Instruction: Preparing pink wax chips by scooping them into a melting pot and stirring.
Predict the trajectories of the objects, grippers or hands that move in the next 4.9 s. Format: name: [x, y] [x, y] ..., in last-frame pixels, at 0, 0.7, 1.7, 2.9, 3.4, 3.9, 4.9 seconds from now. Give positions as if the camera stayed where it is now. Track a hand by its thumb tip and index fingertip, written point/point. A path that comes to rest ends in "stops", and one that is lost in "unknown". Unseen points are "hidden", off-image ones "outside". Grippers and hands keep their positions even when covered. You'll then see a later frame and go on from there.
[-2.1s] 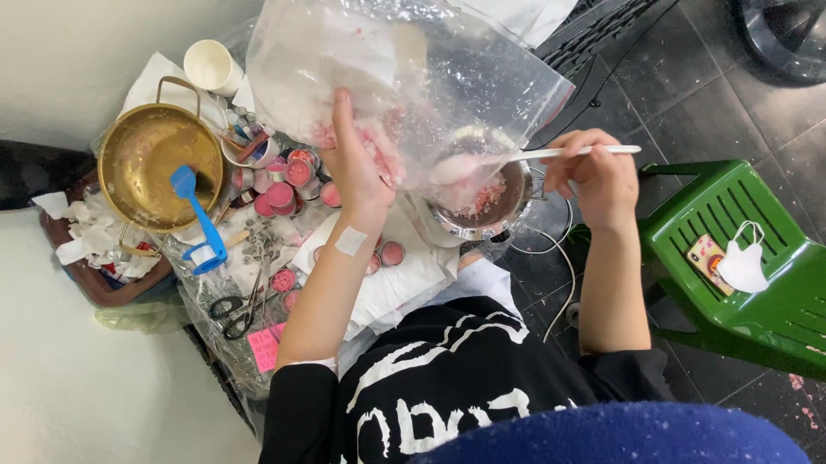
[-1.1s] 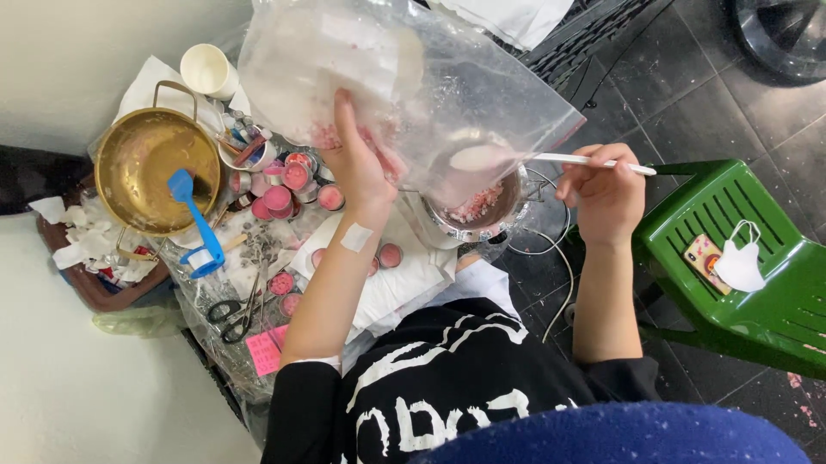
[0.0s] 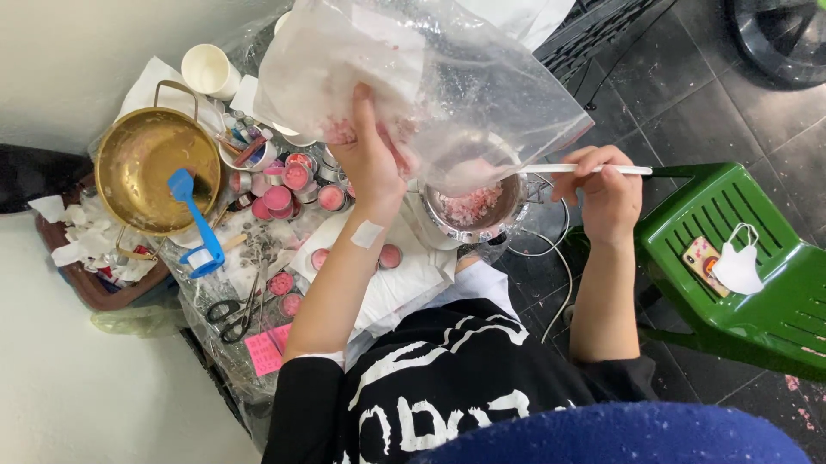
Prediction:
clear zip bag of pink wax chips: [410, 88] [412, 91] [347, 78] [92, 342] [131, 313] [153, 261] [177, 239]
white plastic spoon: [542, 169] [538, 175] [538, 181] [332, 252] [236, 200] [215, 197] [215, 197]
left hand: [362, 90]/[365, 84] [366, 88]/[382, 97] [291, 107]/[321, 91] [105, 407]/[104, 361] [144, 378]/[147, 343] [189, 323]/[186, 283] [226, 296]/[239, 266]
right hand: [606, 168]/[580, 173] [593, 176]/[568, 186] [600, 170]/[575, 177] [362, 251]/[357, 249] [253, 227]/[248, 206] [255, 321]/[226, 248] [292, 265]/[278, 233]

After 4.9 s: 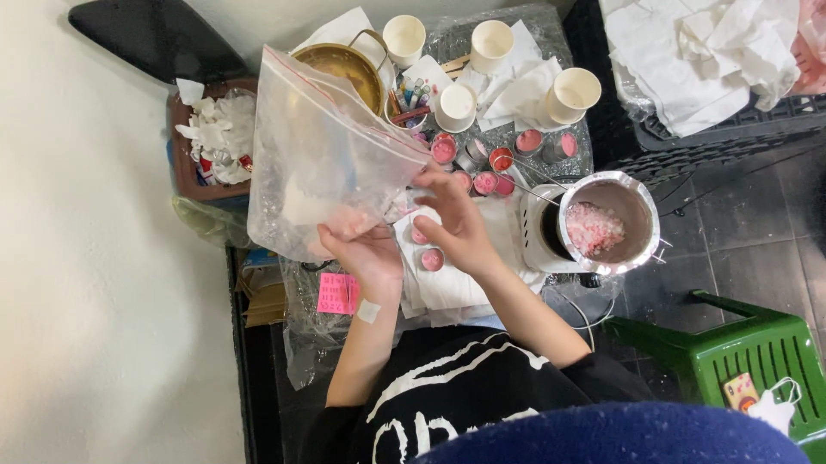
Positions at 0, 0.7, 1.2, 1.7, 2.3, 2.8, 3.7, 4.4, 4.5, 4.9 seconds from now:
clear zip bag of pink wax chips: [329, 155] [407, 107] [687, 24] [696, 63] [699, 57] stops
blue silicone spatula: [352, 139] [352, 139] [352, 139] [352, 139] [352, 139] [352, 139] [352, 139] [438, 176] [514, 207] [697, 254]
left hand: [321, 226]/[346, 204] [323, 207]/[356, 185] [542, 27]/[528, 7] [601, 45]/[598, 6] [611, 102]/[598, 95] [636, 295]/[661, 233] [363, 192]/[361, 159] [418, 234]/[439, 196] [487, 249]/[510, 219] [550, 223]/[560, 179]
right hand: [417, 220]/[421, 187] [510, 168]/[516, 140] [806, 95]/outside [708, 146]/[720, 147] [732, 233]/[735, 232] [702, 223]/[650, 185] [422, 233]/[413, 211] [460, 216]/[474, 186] [497, 226]/[513, 203] [722, 256]/[710, 248]

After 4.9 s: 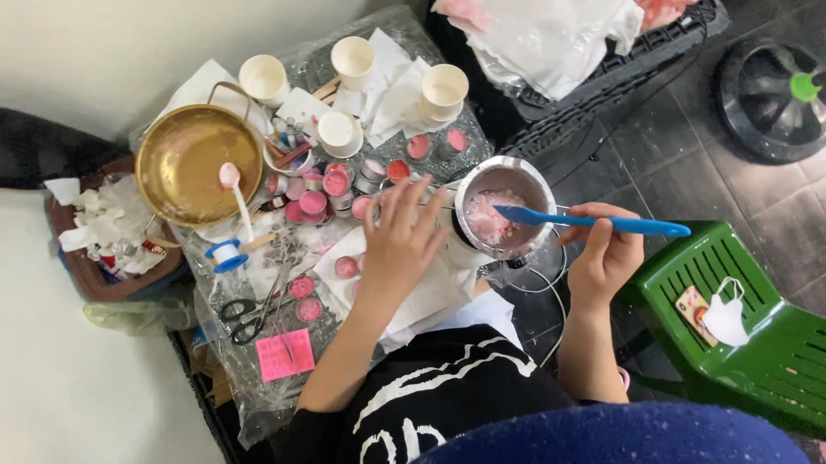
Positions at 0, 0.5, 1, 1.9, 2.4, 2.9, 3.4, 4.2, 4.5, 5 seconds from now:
blue silicone spatula: [587, 222] [575, 233] [539, 218] [561, 208] [558, 211] [507, 230] [501, 211] [498, 206] [507, 213] [584, 215]
steel melting pot with wire handle: [505, 208] [503, 206] [503, 205] [497, 198] [498, 204] [530, 187] [530, 187] [530, 187] [530, 187] [514, 201]
left hand: [449, 230]/[441, 189] [414, 228]/[413, 196] [418, 243]/[414, 210] [433, 259]/[432, 224] [425, 252]/[426, 216] [526, 230]/[540, 201] [513, 216]/[525, 187] [510, 212]/[519, 181] [521, 221]/[532, 191] [458, 244]/[444, 192]
right hand: [606, 219]/[596, 212] [589, 232]/[573, 230] [544, 221]/[534, 221] [562, 200]/[555, 202] [563, 204]/[556, 205] [499, 234]/[508, 210] [511, 263]/[540, 259] [518, 254]/[514, 249] [560, 232]/[584, 221] [588, 214]/[603, 202]

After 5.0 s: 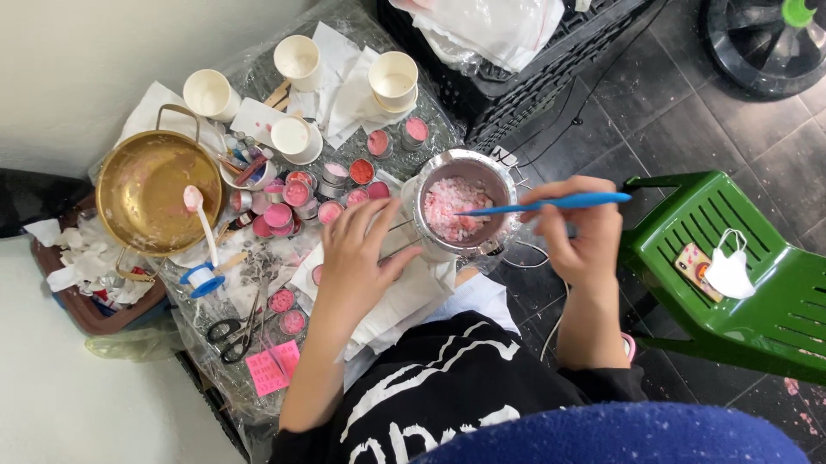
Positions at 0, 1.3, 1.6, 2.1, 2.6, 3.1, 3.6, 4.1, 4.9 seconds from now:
blue silicone spatula: [545, 205] [544, 196] [518, 205] [535, 190] [533, 195] [502, 215] [517, 225] [510, 218] [525, 218]
left hand: [420, 252]/[397, 201] [413, 265]/[401, 234] stops
right hand: [548, 203]/[562, 188] [552, 187]/[548, 185] [522, 201]/[521, 197] [536, 180]/[528, 182] [537, 201]/[535, 196] [506, 214]/[508, 211] [518, 228]/[521, 213] [517, 222]/[517, 212] [519, 211]/[523, 205]

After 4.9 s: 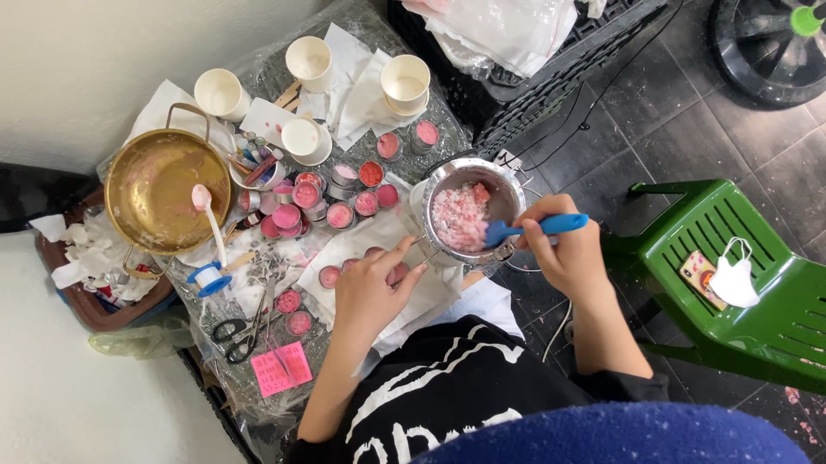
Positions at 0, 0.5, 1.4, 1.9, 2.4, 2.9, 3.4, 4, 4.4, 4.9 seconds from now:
blue silicone spatula: [533, 228] [543, 209] [561, 193] [468, 152] [476, 258] [215, 230] [189, 233] [192, 223] stops
small thin metal spatula: hidden hidden hidden hidden hidden hidden hidden [251, 306] [332, 286] [528, 204]
left hand: [423, 268]/[411, 237] [421, 267]/[410, 234] [403, 228]/[406, 193] [400, 223]/[402, 190] [266, 307]/[243, 288] [238, 350]/[227, 338] [268, 335]/[262, 338] [260, 320]/[255, 324] [347, 277]/[333, 270] [416, 232]/[401, 182]
right hand: [528, 221]/[532, 215] [546, 208]/[540, 201] [580, 189]/[587, 176] [471, 134]/[469, 123] [493, 269]/[527, 250] [214, 255]/[233, 241] [228, 275]/[192, 258] [268, 285]/[263, 263] [357, 278]/[342, 272] [536, 212]/[542, 201]

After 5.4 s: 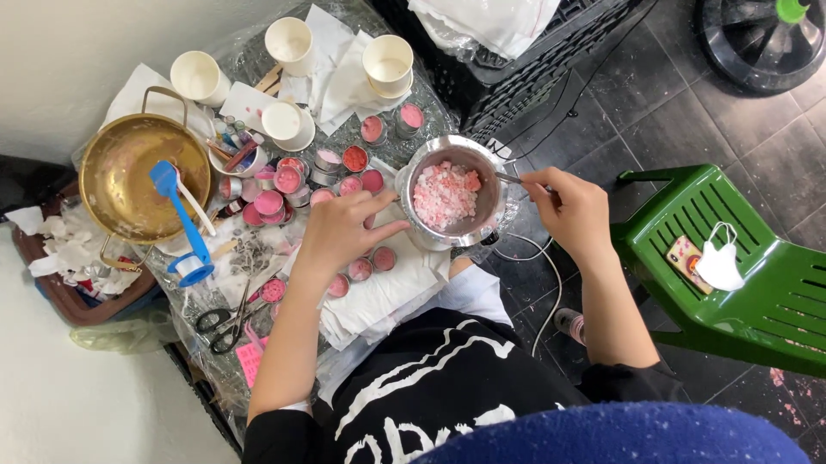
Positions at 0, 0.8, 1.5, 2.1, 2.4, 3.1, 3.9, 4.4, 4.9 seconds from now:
small thin metal spatula: [519, 180] [519, 182] [509, 200] [496, 205] [497, 204] [516, 192] [506, 202] [498, 199] [488, 174]
right hand: [530, 184]/[526, 176] [533, 187]/[530, 182] [520, 207]/[524, 206] [506, 214]/[516, 213] [505, 211]/[516, 210] [523, 201]/[530, 200] [512, 212]/[523, 216] [503, 208]/[512, 206] [491, 177]/[507, 182]

